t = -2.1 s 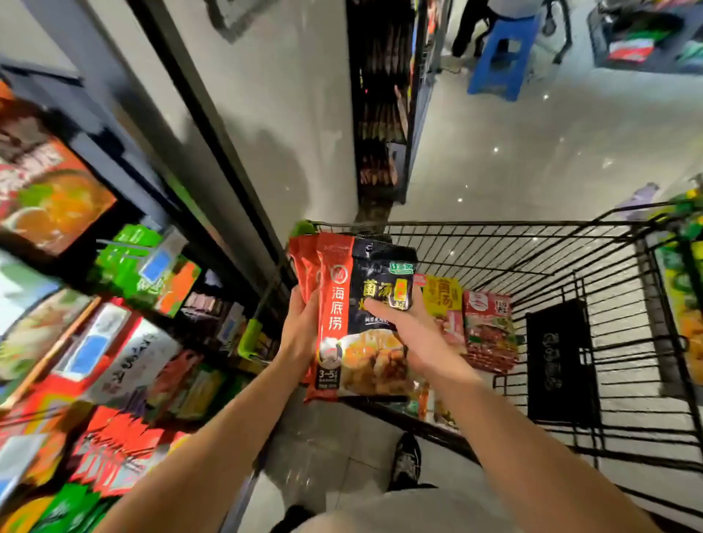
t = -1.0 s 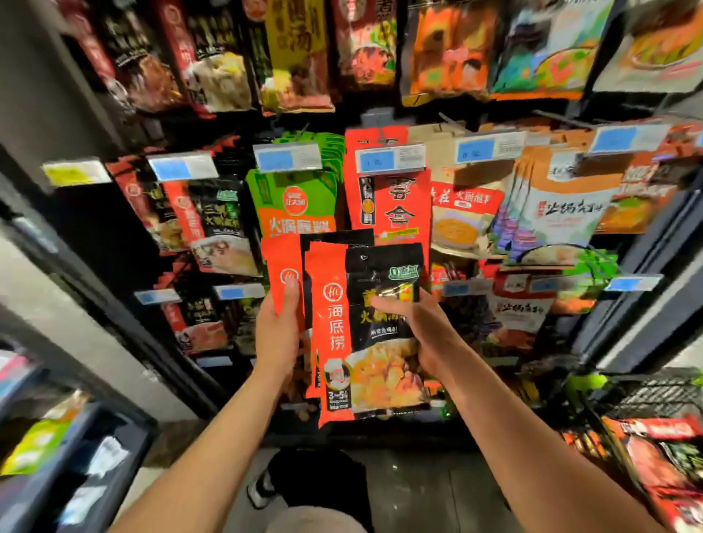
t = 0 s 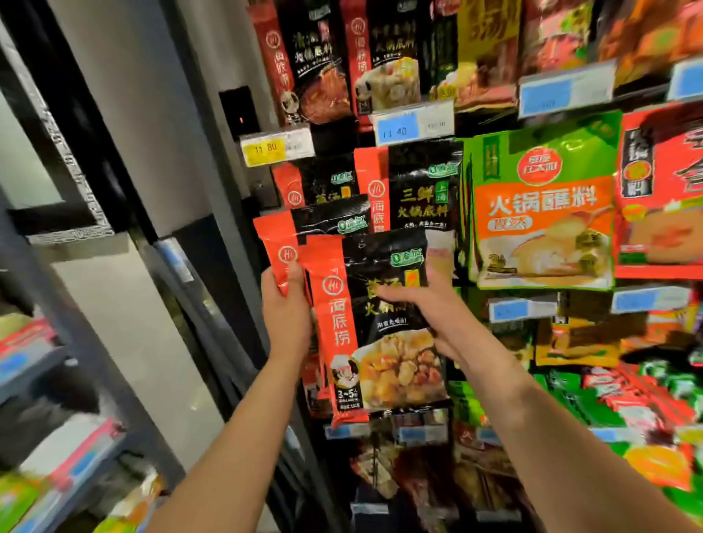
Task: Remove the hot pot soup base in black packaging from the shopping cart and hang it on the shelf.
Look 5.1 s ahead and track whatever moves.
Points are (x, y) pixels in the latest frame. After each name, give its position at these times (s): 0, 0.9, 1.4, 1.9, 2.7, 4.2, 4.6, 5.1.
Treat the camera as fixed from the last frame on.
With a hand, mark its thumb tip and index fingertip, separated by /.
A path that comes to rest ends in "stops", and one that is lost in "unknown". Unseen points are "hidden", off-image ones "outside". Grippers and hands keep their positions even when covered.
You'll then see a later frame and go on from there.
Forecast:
black and red soup base packet: (313, 225) (302, 198) (291, 191) (293, 184) (291, 179) (300, 177) (297, 174) (289, 183)
black and red soup base packet: (376, 324) (361, 284) (351, 276) (351, 265) (353, 256) (347, 259) (344, 254) (349, 258)
left hand: (294, 267)/(297, 272) (288, 231)/(293, 229) (261, 198)/(281, 207) (276, 180)/(274, 188) (272, 179)/(269, 184) (280, 186)/(282, 196) (296, 209)/(298, 218) (291, 210)/(286, 209)
right hand: (374, 280)/(407, 248) (355, 235)/(400, 206) (351, 231)/(368, 203) (328, 227)/(355, 197) (334, 211)/(364, 176) (332, 216)/(367, 188) (334, 206)/(374, 183) (347, 213)/(386, 195)

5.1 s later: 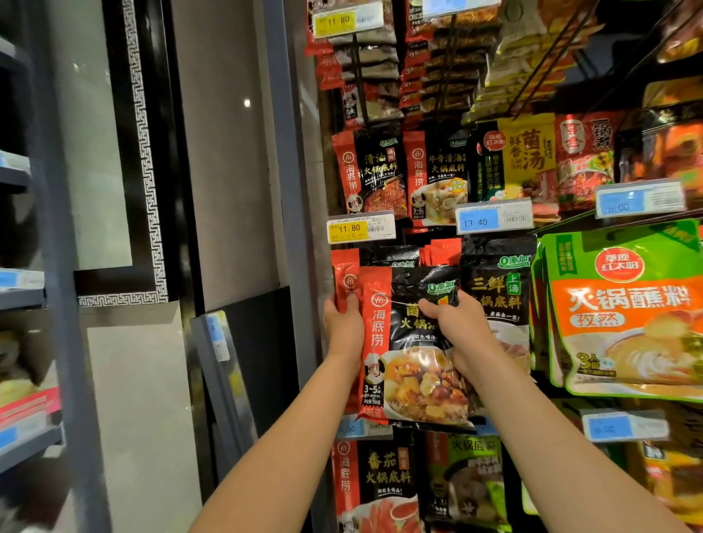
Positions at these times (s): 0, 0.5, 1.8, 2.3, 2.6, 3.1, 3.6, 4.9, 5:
black and red soup base packet: (357, 264) (357, 274) (375, 259) (373, 257) (369, 256) (374, 258) (374, 258) hidden hidden
black and red soup base packet: (413, 345) (425, 357) (426, 344) (422, 340) (417, 336) (397, 346) (399, 353) (389, 314) (388, 313)
left hand: (352, 291)/(344, 291) (366, 287)/(375, 288) (359, 253)/(352, 263) (355, 254)/(346, 264) (353, 252)/(347, 263) (340, 268)/(338, 277) (370, 300)/(348, 276) (352, 247)/(350, 265) (351, 250)/(348, 265)
right hand: (417, 295)/(451, 284) (436, 301)/(470, 286) (418, 294)/(432, 267) (413, 288)/(439, 263) (415, 283)/(423, 266) (398, 290)/(414, 281) (408, 295)/(416, 296) (413, 282)/(422, 253) (412, 282)/(421, 253)

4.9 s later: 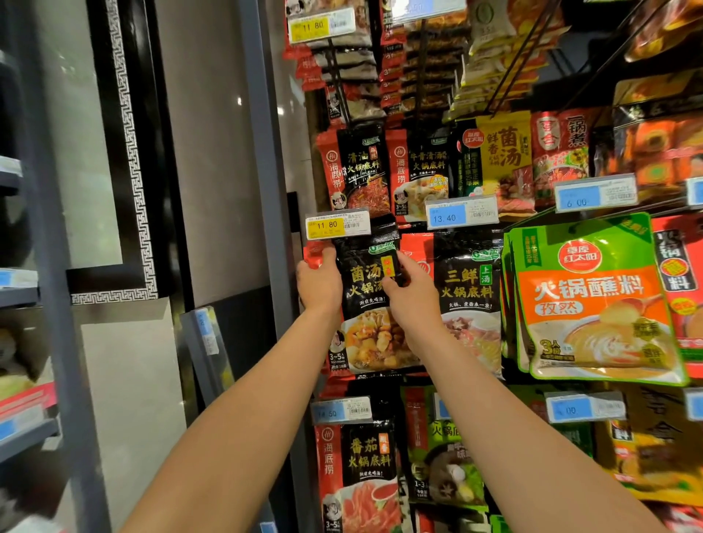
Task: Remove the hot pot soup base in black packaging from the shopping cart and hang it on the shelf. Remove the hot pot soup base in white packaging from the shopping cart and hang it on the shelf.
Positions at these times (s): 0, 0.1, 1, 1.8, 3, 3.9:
left hand: (330, 243)/(330, 260) (330, 245)/(329, 260) (334, 241)/(316, 255) (353, 303)/(319, 290) outside unknown
right hand: (387, 275)/(397, 248) (386, 275)/(396, 247) (382, 278)/(388, 250) (383, 314)/(400, 284) outside unknown

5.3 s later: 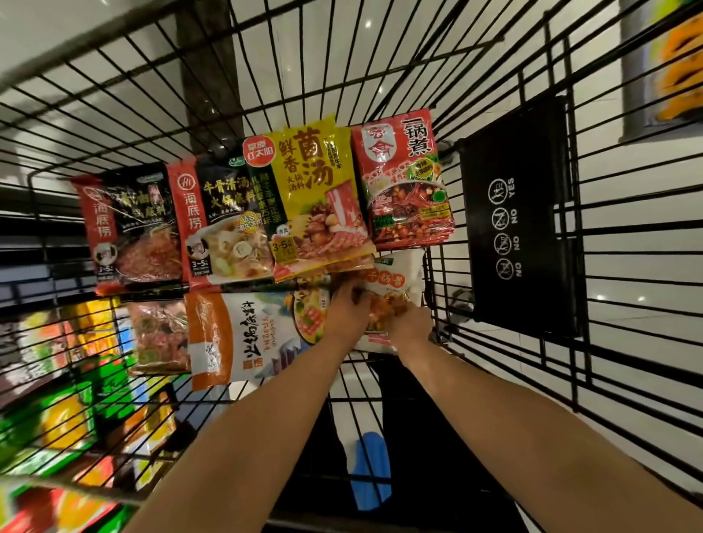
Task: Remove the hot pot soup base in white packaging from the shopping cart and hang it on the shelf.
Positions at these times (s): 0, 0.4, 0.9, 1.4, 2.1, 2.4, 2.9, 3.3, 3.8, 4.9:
white sauce packet with green logo: (384, 301) (380, 303) (403, 305) (375, 288) (374, 298) (347, 293) (88, 276) hidden hidden hidden
white sauce packet with green logo: hidden hidden hidden (404, 331) (387, 337) (416, 316) (280, 343) hidden hidden hidden
left hand: (366, 294)/(365, 286) (360, 296)/(360, 284) (393, 308)/(376, 290) (352, 292)/(335, 285) (343, 291)/(326, 281) (320, 298)/(305, 281) (173, 324)/(180, 300) unknown
right hand: (381, 308)/(387, 311) (369, 297)/(377, 297) (420, 312)/(411, 294) (394, 296)/(408, 294) (392, 302)/(398, 299) (411, 310)/(408, 308) (323, 330)/(348, 264) outside unknown

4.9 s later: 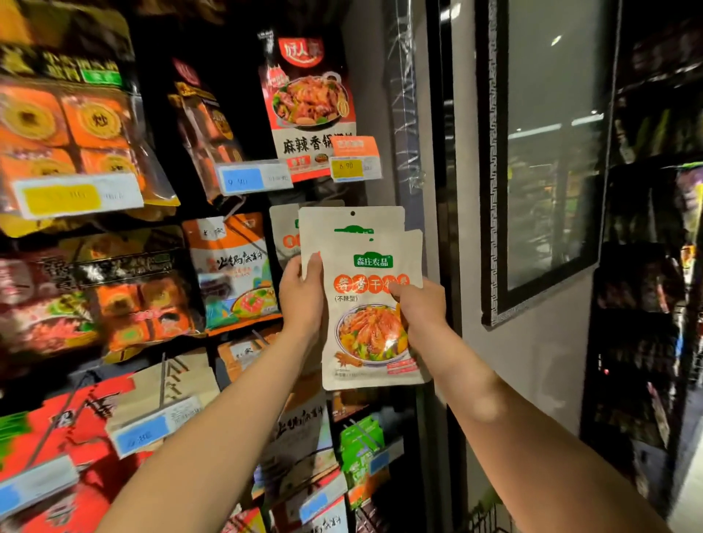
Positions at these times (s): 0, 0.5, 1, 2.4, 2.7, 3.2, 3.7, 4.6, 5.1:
white sauce packet with green logo: (319, 242) (321, 192) (326, 182) (302, 191) stops
white sauce packet with green logo: (373, 310) (367, 282) (362, 276) (351, 262) (353, 258) (351, 253) (347, 253) stops
left hand: (317, 253)/(324, 256) (315, 214)/(325, 239) (311, 221)/(322, 231) (311, 229)/(317, 243) (313, 224)/(318, 234) (314, 214)/(319, 224) (311, 217)/(314, 226) (316, 240)/(314, 246) (325, 264)/(317, 264)
right hand: (387, 286)/(390, 279) (384, 257)/(386, 255) (376, 257)/(379, 254) (386, 245)/(387, 250) (392, 246)/(386, 254) (388, 244)/(374, 251) (384, 243)/(371, 249) (367, 263)/(372, 256) (357, 267)/(368, 263)

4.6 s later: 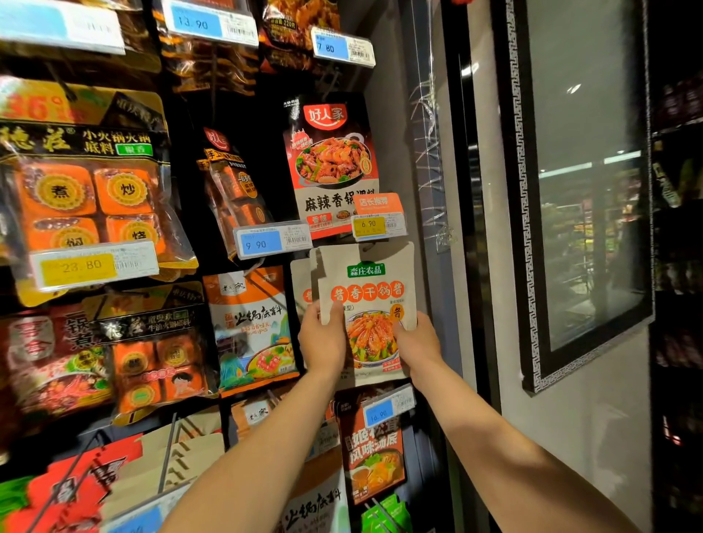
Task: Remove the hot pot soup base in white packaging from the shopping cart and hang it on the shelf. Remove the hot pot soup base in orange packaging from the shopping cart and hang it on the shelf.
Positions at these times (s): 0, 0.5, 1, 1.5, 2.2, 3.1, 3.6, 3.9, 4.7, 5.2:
left hand: (337, 299)/(335, 305) (347, 325)/(338, 323) (352, 355)/(323, 334) outside outside outside outside outside outside outside
right hand: (391, 322)/(397, 314) (381, 327)/(392, 321) (393, 353)/(395, 345) outside outside outside outside outside outside outside

